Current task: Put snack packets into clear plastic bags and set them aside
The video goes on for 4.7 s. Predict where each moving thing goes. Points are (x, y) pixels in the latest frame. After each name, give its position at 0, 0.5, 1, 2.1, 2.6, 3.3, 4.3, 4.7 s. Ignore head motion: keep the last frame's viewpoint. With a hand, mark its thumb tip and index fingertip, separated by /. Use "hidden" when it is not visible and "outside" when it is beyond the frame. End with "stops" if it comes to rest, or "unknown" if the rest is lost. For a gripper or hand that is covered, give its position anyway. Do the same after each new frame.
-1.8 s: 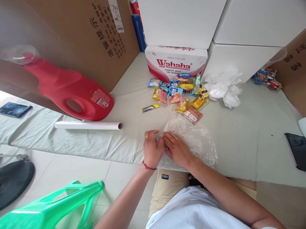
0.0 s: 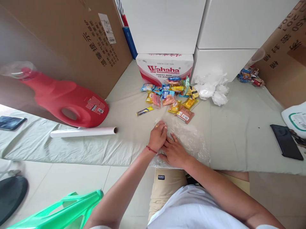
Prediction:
pink snack packet: (168, 101) (168, 101) (168, 101) (176, 104) (188, 135) (178, 137) stops
left hand: (166, 128)/(169, 127) (172, 127)/(171, 120) (172, 128)/(170, 120) (172, 128)/(169, 120) (170, 127)/(169, 120) (169, 126)/(169, 120) (166, 124)/(166, 119) (170, 126)/(167, 119)
right hand: (158, 156)/(156, 145) (181, 142)/(179, 134) (193, 118)/(191, 115) (175, 104)/(175, 104) (187, 132)/(184, 131) (178, 148)/(174, 133) (177, 144)/(174, 134) (171, 114)/(170, 114)

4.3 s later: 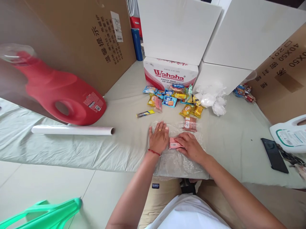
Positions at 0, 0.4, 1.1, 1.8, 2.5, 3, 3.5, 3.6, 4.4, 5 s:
clear plastic sheet: (178, 151) (181, 152) (182, 151) (181, 154) (181, 149) (181, 148) (175, 136) (173, 135) (168, 138) (171, 135)
pink snack packet: (158, 104) (158, 104) (188, 127) (175, 145) (180, 141) (181, 141) (180, 140) (180, 139) (178, 141) (182, 141)
left hand: (168, 129)/(167, 124) (171, 131)/(168, 124) (169, 130)/(169, 124) (166, 128)/(167, 123) (174, 134)/(168, 124) (176, 142)/(178, 143) (170, 130)/(175, 144) (168, 134)/(175, 138) (145, 133)/(145, 134) (178, 142)/(183, 140)
right hand: (177, 150)/(174, 140) (173, 119)/(172, 119) (190, 127)/(188, 124) (180, 149)/(175, 146) (193, 168)/(189, 164) (194, 170)/(189, 172) (185, 130)/(185, 133) (186, 130)/(185, 133) (180, 135)/(181, 137) (184, 132)/(185, 133)

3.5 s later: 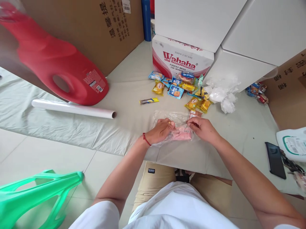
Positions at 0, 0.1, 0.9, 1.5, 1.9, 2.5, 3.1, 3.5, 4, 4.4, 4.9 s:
clear plastic sheet: (177, 128) (176, 127) (170, 129) (173, 126) (183, 131) (186, 129) (182, 135) (178, 134) (172, 136) (174, 135) (183, 136)
pink snack packet: (182, 133) (182, 132) (180, 134) (183, 134) (182, 134) (183, 133) (178, 135) (177, 135) (175, 135) (174, 135) (178, 137)
left hand: (174, 122)/(176, 136) (171, 125)/(177, 130) (146, 121)/(146, 123) (179, 135)/(184, 133) (178, 135)/(182, 132) (177, 134)/(182, 132) (172, 132)/(174, 132) (166, 131)/(162, 110) (146, 130)/(151, 133) (161, 138)/(159, 134) (176, 133)/(177, 134)
right hand: (189, 124)/(187, 127) (189, 124)/(188, 127) (182, 128)/(183, 130) (187, 125)/(187, 127) (211, 127)/(212, 129) (180, 117)/(178, 117) (182, 141)/(172, 137) (182, 141)/(170, 140) (182, 141)/(170, 139) (182, 142)/(170, 141) (180, 142)/(169, 141)

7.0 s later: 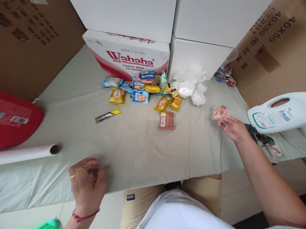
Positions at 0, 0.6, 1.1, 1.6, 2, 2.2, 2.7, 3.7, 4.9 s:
clear plastic sheet: (220, 114) (226, 87) (227, 83) stops
pink snack packet: (220, 114) (226, 87) (227, 83) stops
crumpled clear plastic bag: hidden hidden hidden hidden (192, 86) (194, 88) (164, 142) (163, 138) (165, 131)
crumpled clear plastic bag: hidden hidden hidden hidden hidden hidden hidden (195, 133) (191, 73)
right hand: (222, 116)/(223, 117) (226, 83)/(223, 82) (227, 75)/(221, 78) (186, 89)/(181, 85) (195, 80)/(193, 81) (195, 83)/(199, 82) (166, 135)/(168, 132) (199, 136)/(198, 136) (194, 65)/(197, 64)

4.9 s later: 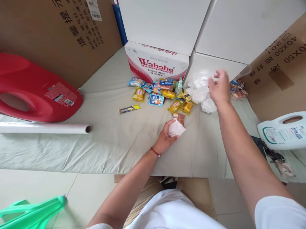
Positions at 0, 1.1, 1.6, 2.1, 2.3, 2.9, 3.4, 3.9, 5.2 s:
crumpled clear plastic bag: (176, 129) (182, 132) (184, 131) (182, 135) (181, 134) (180, 137) (177, 138) (184, 140) (190, 136)
left hand: (182, 137)/(176, 122) (180, 135)/(179, 131) (180, 132)/(179, 130) (182, 136)/(179, 136) (182, 136)/(180, 136) (174, 127)/(172, 131) (178, 132)/(178, 132) (178, 134)/(177, 134) (181, 139)/(177, 136)
right hand: (210, 76)/(212, 75) (182, 136)/(181, 135) (184, 136)/(183, 138) (184, 139)/(180, 139) (183, 136)/(181, 137) (190, 143)/(190, 145) (179, 139)/(178, 140) (203, 138)/(197, 139) (204, 141)/(209, 146)

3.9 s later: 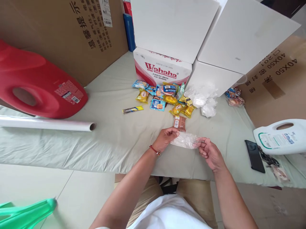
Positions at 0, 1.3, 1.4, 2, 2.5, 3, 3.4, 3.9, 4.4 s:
crumpled clear plastic bag: (185, 141) (191, 137) (191, 138) (192, 139) (187, 151) (183, 145) (187, 142) (185, 142) (183, 145)
left hand: (180, 134)/(179, 135) (183, 139)/(179, 136) (182, 136)/(178, 136) (177, 134)/(177, 135) (180, 135)/(186, 135) (179, 129)/(178, 136) (182, 133)/(179, 138) (177, 128)/(179, 134) (171, 126)/(173, 129)
right hand: (204, 139)/(198, 140) (205, 142)/(209, 147) (207, 141)/(210, 145) (201, 138)/(203, 138) (197, 147)/(197, 145) (188, 142)/(189, 142) (195, 139)/(196, 139) (194, 142)/(194, 142) (191, 145)/(191, 145)

